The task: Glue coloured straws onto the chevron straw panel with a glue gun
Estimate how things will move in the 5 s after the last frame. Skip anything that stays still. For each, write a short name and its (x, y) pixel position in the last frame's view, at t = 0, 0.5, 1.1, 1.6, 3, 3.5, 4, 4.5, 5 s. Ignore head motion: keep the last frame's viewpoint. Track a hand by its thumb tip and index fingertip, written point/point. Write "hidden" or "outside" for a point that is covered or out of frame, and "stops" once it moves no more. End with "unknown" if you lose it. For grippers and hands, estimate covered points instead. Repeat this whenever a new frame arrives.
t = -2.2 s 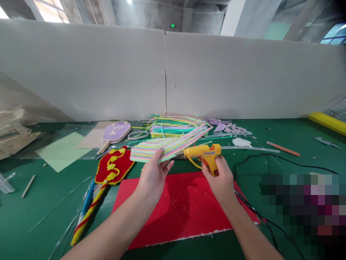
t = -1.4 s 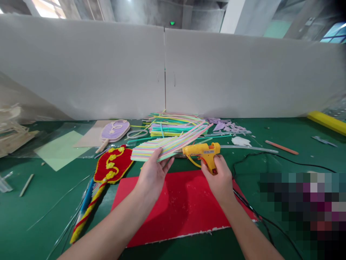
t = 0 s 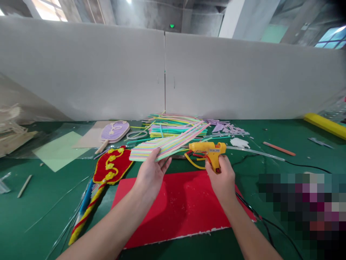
chevron straw panel: (160, 147) (160, 146) (160, 146) (160, 146) (164, 188) (166, 189) (162, 186) stops
yellow glue gun: (211, 151) (213, 151) (216, 150) (217, 149) (239, 170) stops
left hand: (161, 150)/(161, 145) (161, 150)/(161, 146) (161, 150)/(160, 146) (160, 150)/(160, 146) (159, 203)/(165, 200) (165, 211)/(166, 214) (184, 195)/(188, 198) stops
right hand: (208, 160)/(210, 161) (211, 160)/(212, 161) (213, 160)/(214, 161) (214, 160)/(216, 163) (234, 177)/(246, 174) (203, 194)/(199, 192) (201, 192)/(202, 194) (200, 186)/(199, 190) (200, 186)/(199, 188)

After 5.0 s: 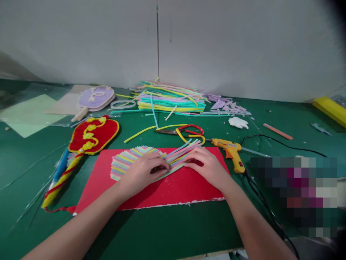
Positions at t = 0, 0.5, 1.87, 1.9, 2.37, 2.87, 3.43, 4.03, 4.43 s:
left hand: (169, 170)/(172, 173) (167, 170)/(171, 169) (110, 125)/(115, 123) (112, 125)/(119, 123) (127, 177)/(130, 176) (120, 170)/(118, 173) (121, 200)/(117, 205) (136, 222)/(139, 226) (169, 208)/(174, 214)

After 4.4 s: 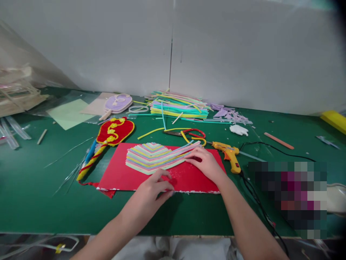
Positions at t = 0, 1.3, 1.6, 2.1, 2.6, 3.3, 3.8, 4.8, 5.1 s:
chevron straw panel: (155, 157) (159, 159) (156, 156) (156, 156) (156, 156) (159, 158) (159, 158) (159, 158) (164, 155)
yellow glue gun: (228, 152) (228, 152) (228, 152) (228, 152) (228, 152) (220, 147) (226, 151) (235, 151) (235, 151)
left hand: (171, 190)/(175, 196) (169, 152)/(169, 154) (171, 154)/(171, 159) (171, 155)/(171, 160) (171, 155)/(171, 160) (158, 138)/(159, 142) (121, 121)/(120, 119) (152, 144)/(151, 144) (153, 142)/(152, 141)
right hand: (187, 159)/(185, 159) (188, 159)/(186, 159) (187, 159)/(185, 158) (178, 162)/(176, 163) (182, 160)/(181, 161) (219, 141)/(217, 145) (231, 156)/(233, 149) (195, 163)/(194, 165) (191, 159)/(194, 159)

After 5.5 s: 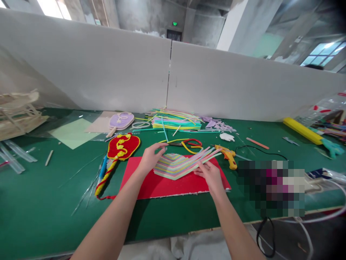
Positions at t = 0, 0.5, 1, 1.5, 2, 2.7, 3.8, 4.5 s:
left hand: (166, 150)/(168, 147) (156, 149)/(158, 152) (166, 156)/(166, 155) (168, 151)/(165, 151) (158, 145)/(160, 148) (162, 148)/(164, 151) (158, 144)/(160, 147) (158, 144)/(160, 149)
right hand: (198, 160)/(199, 164) (204, 161)/(207, 168) (207, 160)/(205, 164) (207, 161)/(205, 164) (205, 163)/(203, 166) (204, 167)/(204, 170) (186, 172)/(184, 163) (183, 125)/(182, 127)

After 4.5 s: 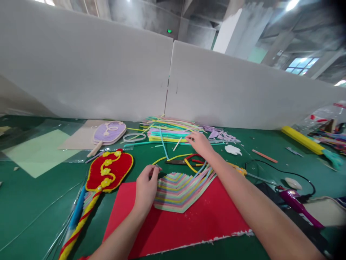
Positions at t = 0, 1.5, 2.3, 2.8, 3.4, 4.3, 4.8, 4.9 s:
chevron straw panel: (180, 191) (180, 191) (190, 191) (186, 186) (183, 187) (182, 190) stops
lilac straw: hidden (180, 105) (204, 190) (194, 202) (192, 202) (201, 216) (202, 216) (201, 219)
left hand: (158, 167)/(161, 172) (158, 168)/(161, 173) (183, 187)/(182, 183) (193, 207)/(190, 205) (188, 207)/(188, 205) (221, 238)/(221, 209) outside/(201, 221) outside/(195, 225)
right hand: (187, 139)/(185, 140) (199, 113)/(196, 114) (209, 193)/(205, 192) (199, 207)/(197, 205) (201, 206)/(197, 206) (208, 221)/(204, 215) (203, 220)/(202, 220) (203, 221)/(203, 222)

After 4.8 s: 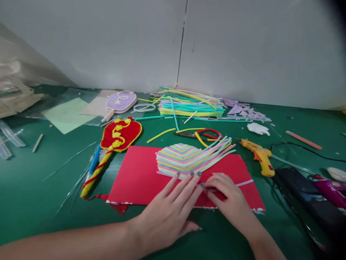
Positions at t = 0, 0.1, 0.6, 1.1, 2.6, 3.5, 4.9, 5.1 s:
chevron straw panel: (187, 160) (187, 160) (187, 160) (187, 160) (187, 160) (185, 160) (185, 146) (183, 148)
yellow glue gun: (260, 154) (260, 154) (260, 154) (260, 154) (268, 139) (233, 155) (248, 158) (247, 157)
left hand: (200, 225)/(202, 188) (197, 233)/(195, 190) (195, 235)/(188, 188) (194, 233)/(184, 185) (189, 208)/(189, 190) (165, 159)/(164, 151) (171, 145)/(174, 143) (173, 144)/(174, 142)
right hand: (205, 188)/(204, 188) (205, 189)/(204, 190) (207, 191)/(205, 192) (207, 188)/(205, 189) (277, 147)/(271, 144) (237, 162)/(244, 154) (231, 165)/(258, 154) (228, 163)/(255, 152)

